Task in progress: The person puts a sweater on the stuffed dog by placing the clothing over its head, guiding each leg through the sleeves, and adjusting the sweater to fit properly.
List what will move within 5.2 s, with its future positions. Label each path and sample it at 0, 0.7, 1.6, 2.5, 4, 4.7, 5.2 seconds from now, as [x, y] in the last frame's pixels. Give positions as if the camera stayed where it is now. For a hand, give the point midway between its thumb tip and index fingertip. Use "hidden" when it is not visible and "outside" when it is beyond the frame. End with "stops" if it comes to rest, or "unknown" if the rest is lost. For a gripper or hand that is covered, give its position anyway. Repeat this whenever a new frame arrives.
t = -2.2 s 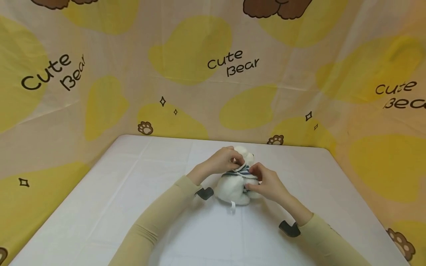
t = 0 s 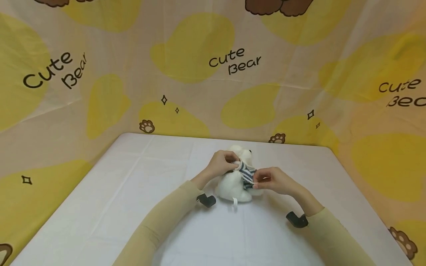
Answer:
blue and white striped sweater: [247, 175] [246, 175] [244, 174] [243, 177] [238, 180] [240, 179] [238, 176]
left hand: [237, 164] [239, 168] [236, 163] [243, 165] [228, 182] [235, 159] [229, 156]
right hand: [252, 186] [248, 177] [247, 182] [240, 177] [238, 185] [244, 173] [242, 172]

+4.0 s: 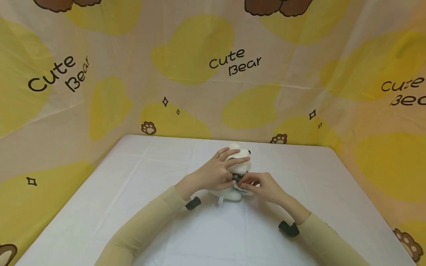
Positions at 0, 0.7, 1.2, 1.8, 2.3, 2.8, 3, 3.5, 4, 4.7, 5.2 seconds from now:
white stuffed dog: [234, 173] [233, 173] [233, 172] [234, 168] [239, 160] [237, 169] [232, 170] [228, 172] [229, 173] [233, 172] [228, 174]
left hand: [228, 183] [236, 159] [230, 156] [228, 158] [227, 157] [225, 167] [222, 169] [216, 170] [212, 147] [231, 161] [220, 157]
right hand: [239, 185] [245, 173] [243, 173] [242, 168] [244, 164] [243, 171] [240, 173] [239, 175] [241, 158] [234, 158] [240, 165]

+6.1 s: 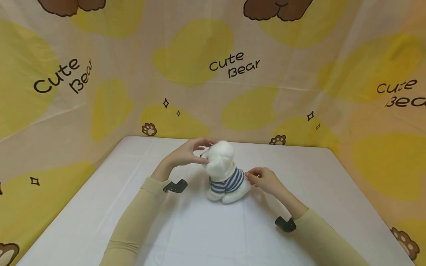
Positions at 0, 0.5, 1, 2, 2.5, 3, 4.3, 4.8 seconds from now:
left hand: [211, 153] [226, 151] [222, 153] stops
right hand: [244, 176] [240, 174] [250, 177] [246, 191] [240, 171] [243, 175] [233, 167] [227, 177]

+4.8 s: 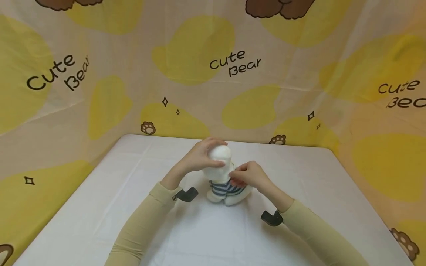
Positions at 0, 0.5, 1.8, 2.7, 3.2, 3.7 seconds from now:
white stuffed dog: [224, 175] [225, 176] [225, 177] [221, 173] [225, 171] [233, 160]
blue and white striped sweater: [228, 187] [230, 184] [231, 186] [228, 183] [227, 184] [233, 174]
left hand: [223, 155] [223, 155] [223, 157] [210, 158] [214, 165] [220, 158]
right hand: [228, 177] [242, 182] [240, 174] [226, 175] [231, 167] [240, 159]

